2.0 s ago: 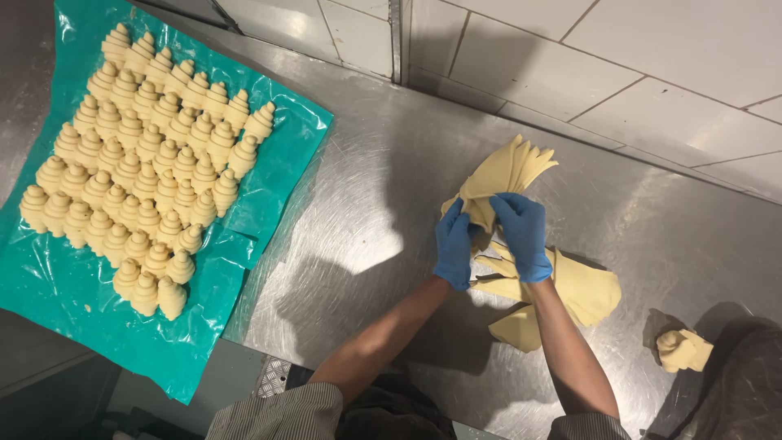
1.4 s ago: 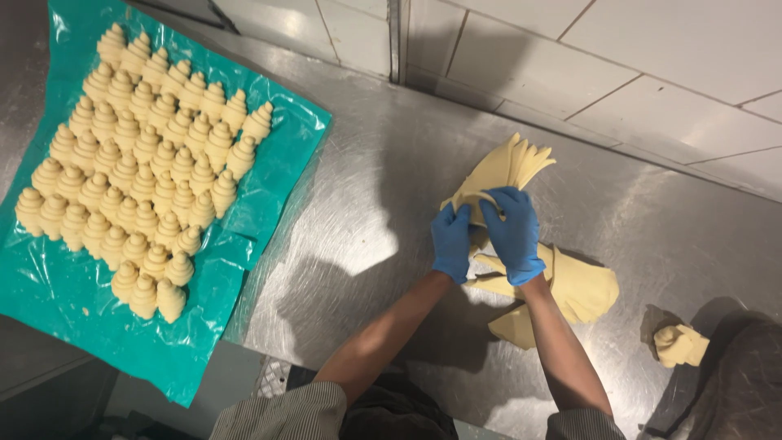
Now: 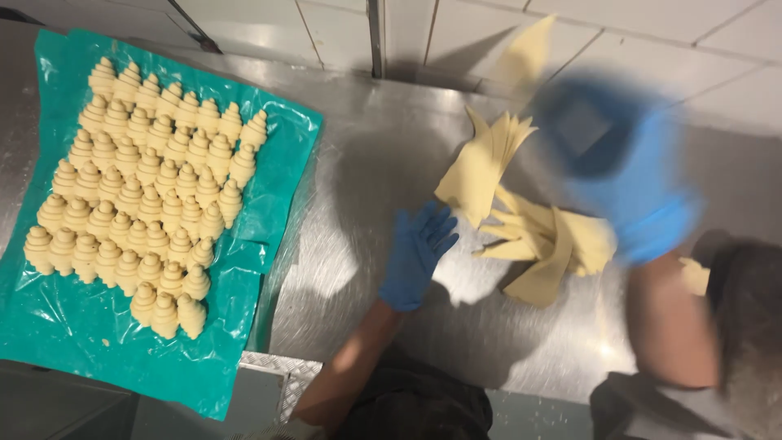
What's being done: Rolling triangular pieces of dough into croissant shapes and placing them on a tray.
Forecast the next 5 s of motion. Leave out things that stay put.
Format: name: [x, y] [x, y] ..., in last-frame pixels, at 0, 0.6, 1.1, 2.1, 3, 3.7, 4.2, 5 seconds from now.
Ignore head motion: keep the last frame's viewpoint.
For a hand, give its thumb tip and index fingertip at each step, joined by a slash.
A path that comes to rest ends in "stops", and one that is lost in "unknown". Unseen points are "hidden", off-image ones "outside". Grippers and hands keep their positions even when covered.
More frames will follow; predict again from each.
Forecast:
dough triangle / croissant: [525, 59] [377, 278] [388, 308] [393, 272] [396, 255] [394, 239] [389, 246] [392, 245]
left hand: [411, 219]/[428, 212] [399, 320]/[391, 292] [379, 330]/[358, 289] [388, 322]/[382, 305] [412, 351]/[401, 299] [413, 357]/[399, 302] [393, 337]/[358, 287] [387, 330]/[368, 286]
right hand: [542, 134]/[541, 111] [425, 295]/[406, 290] [387, 305]/[378, 293] [395, 243]/[388, 236] [398, 204]/[391, 202] [399, 125]/[392, 132] [406, 219]/[415, 194] [393, 322]/[402, 291]

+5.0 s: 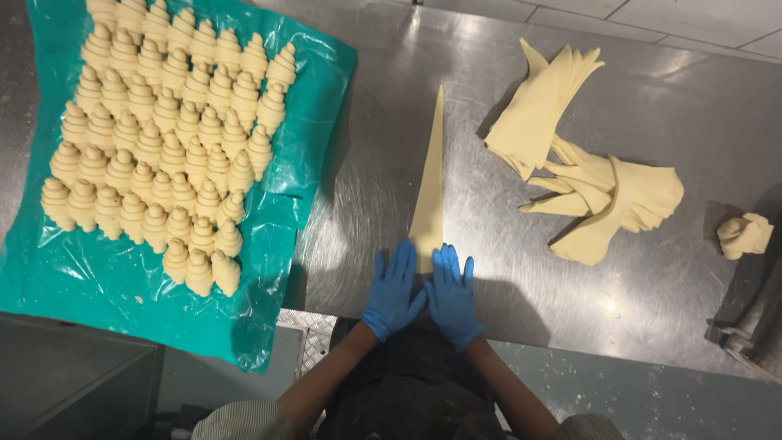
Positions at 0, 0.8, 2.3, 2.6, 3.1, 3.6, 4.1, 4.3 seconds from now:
left hand: [424, 294]/[404, 249] [422, 325]/[413, 272] [429, 315]/[423, 261] [435, 298]/[424, 244] [437, 276]/[425, 223] [418, 250]/[423, 223] [424, 232]/[427, 203] [435, 228]/[443, 198]
right hand: [429, 285]/[439, 254] [415, 309]/[423, 277] [422, 294]/[430, 261] [425, 276]/[431, 243] [427, 258]/[429, 229] [430, 249]/[431, 233] [433, 229]/[436, 208] [439, 221]/[447, 199]

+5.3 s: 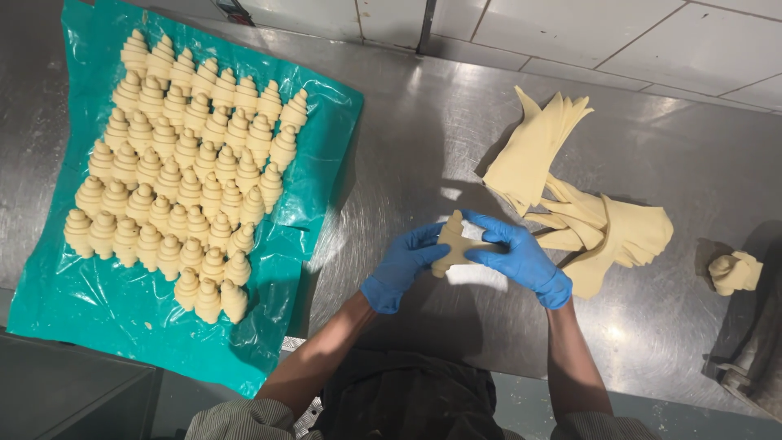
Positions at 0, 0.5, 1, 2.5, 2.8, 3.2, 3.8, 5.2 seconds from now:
dough triangle / croissant: [451, 243] [451, 245] [456, 245] [462, 239] [458, 237] [322, 267] [174, 286] [176, 284]
dough triangle / croissant: [524, 159] [524, 159] [524, 159] [524, 159] [524, 159] [524, 159] [524, 159] [634, 89]
left hand: [445, 250]/[450, 231] [447, 253]/[455, 236] [449, 253]/[459, 238] [450, 247]/[463, 230] [440, 245]/[456, 227] [312, 288]/[308, 261] [184, 296]/[160, 279] [491, 265]/[500, 238]
right hand: [469, 258]/[465, 214] [467, 260]/[466, 218] [471, 256]/[471, 215] [482, 242]/[482, 207] [475, 236]/[482, 193] [439, 245]/[426, 214] [474, 250]/[463, 225] [685, 95]/[667, 88]

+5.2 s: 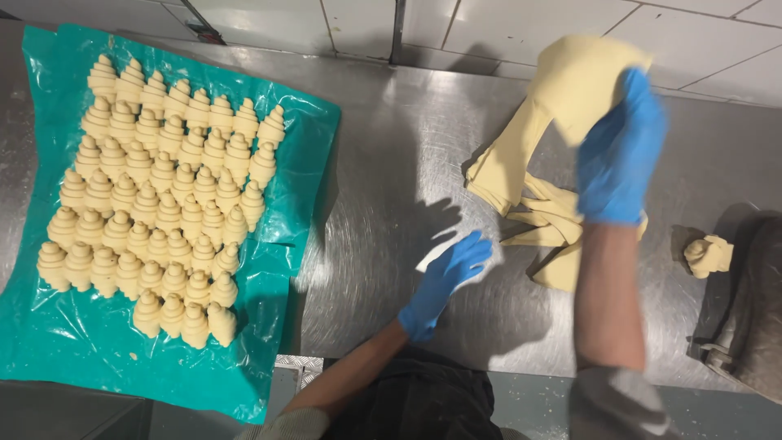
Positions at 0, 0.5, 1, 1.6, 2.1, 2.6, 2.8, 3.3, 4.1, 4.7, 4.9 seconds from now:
dough triangle / croissant: [584, 83] [437, 231] [438, 235] [432, 255] [426, 259] [421, 254] [423, 252] [425, 232] [425, 230] [419, 234] [421, 240]
left hand: [468, 263]/[475, 235] [428, 278]/[435, 266] [437, 266]/[435, 261] [433, 291]/[425, 282] [430, 341]/[415, 324] [454, 328]/[433, 281] [454, 329]/[433, 283] [455, 330]/[434, 283] [450, 333]/[434, 285] [419, 322]/[391, 273] [418, 323]/[393, 276]
right hand: [632, 86]/[616, 81] [481, 293]/[463, 284] [455, 264]/[451, 262] [435, 234]/[422, 230] [426, 241]/[418, 236] [424, 226]/[420, 224] [427, 214]/[420, 211] [431, 153]/[422, 155] [444, 108]/[438, 104] [427, 314]/[437, 287] [427, 317]/[435, 288]

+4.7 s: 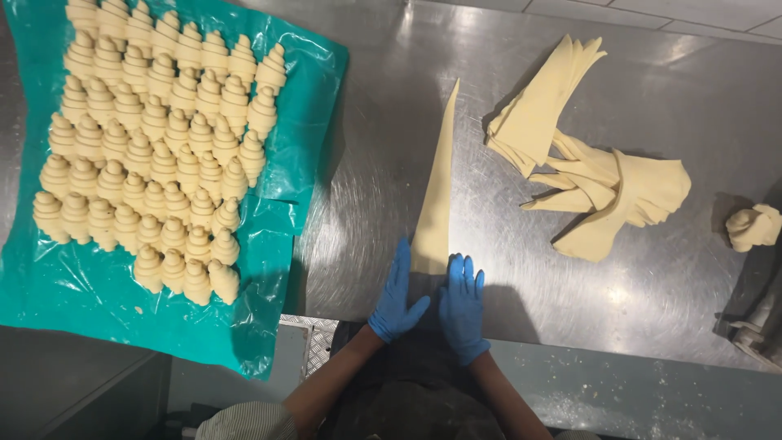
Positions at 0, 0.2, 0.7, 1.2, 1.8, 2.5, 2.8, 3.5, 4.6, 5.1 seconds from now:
dough triangle / croissant: [435, 208] [436, 214] [436, 210] [437, 212] [439, 203] [441, 206] [442, 197] [445, 190] [443, 201] [450, 186]
left hand: [430, 299]/[403, 248] [429, 301]/[405, 251] [429, 302]/[410, 255] [428, 330]/[420, 274] [437, 320]/[425, 256] [439, 318]/[428, 254] [443, 308]/[431, 240] [441, 277]/[437, 223] [435, 230]/[436, 204] [444, 209]/[443, 184]
right hand: [438, 291]/[450, 263] [438, 293]/[448, 264] [438, 292]/[456, 259] [422, 310]/[432, 278] [421, 291]/[434, 258] [425, 290]/[437, 259] [428, 275]/[438, 243] [432, 262]/[440, 231] [444, 229]/[449, 207] [444, 218]/[483, 166]

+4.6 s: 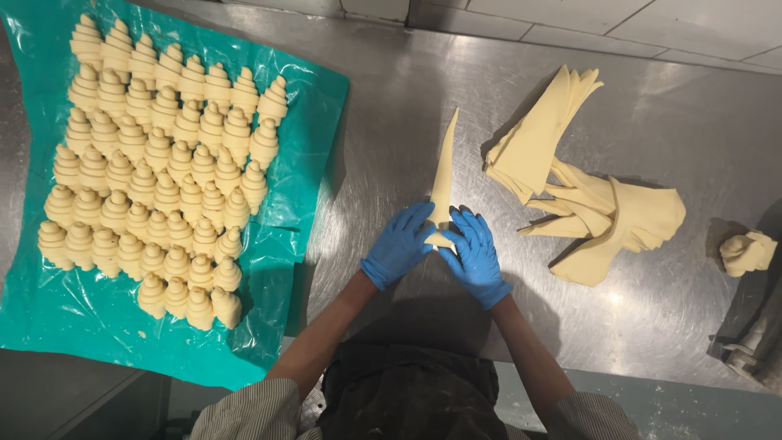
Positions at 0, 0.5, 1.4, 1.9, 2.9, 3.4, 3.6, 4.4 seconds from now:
left hand: [432, 248]/[433, 222] [440, 230]/[439, 205] [425, 231]/[428, 207] [430, 244]/[440, 225] [429, 236]/[442, 217] [429, 232]/[443, 212] [435, 231]/[449, 213] [437, 236]/[454, 216]
right hand: [440, 248]/[446, 227] [440, 239]/[478, 189] [457, 223]/[451, 193] [456, 243]/[453, 193] [460, 237]/[463, 189] [471, 228]/[473, 185] [469, 227]/[471, 202] [470, 221]/[473, 187]

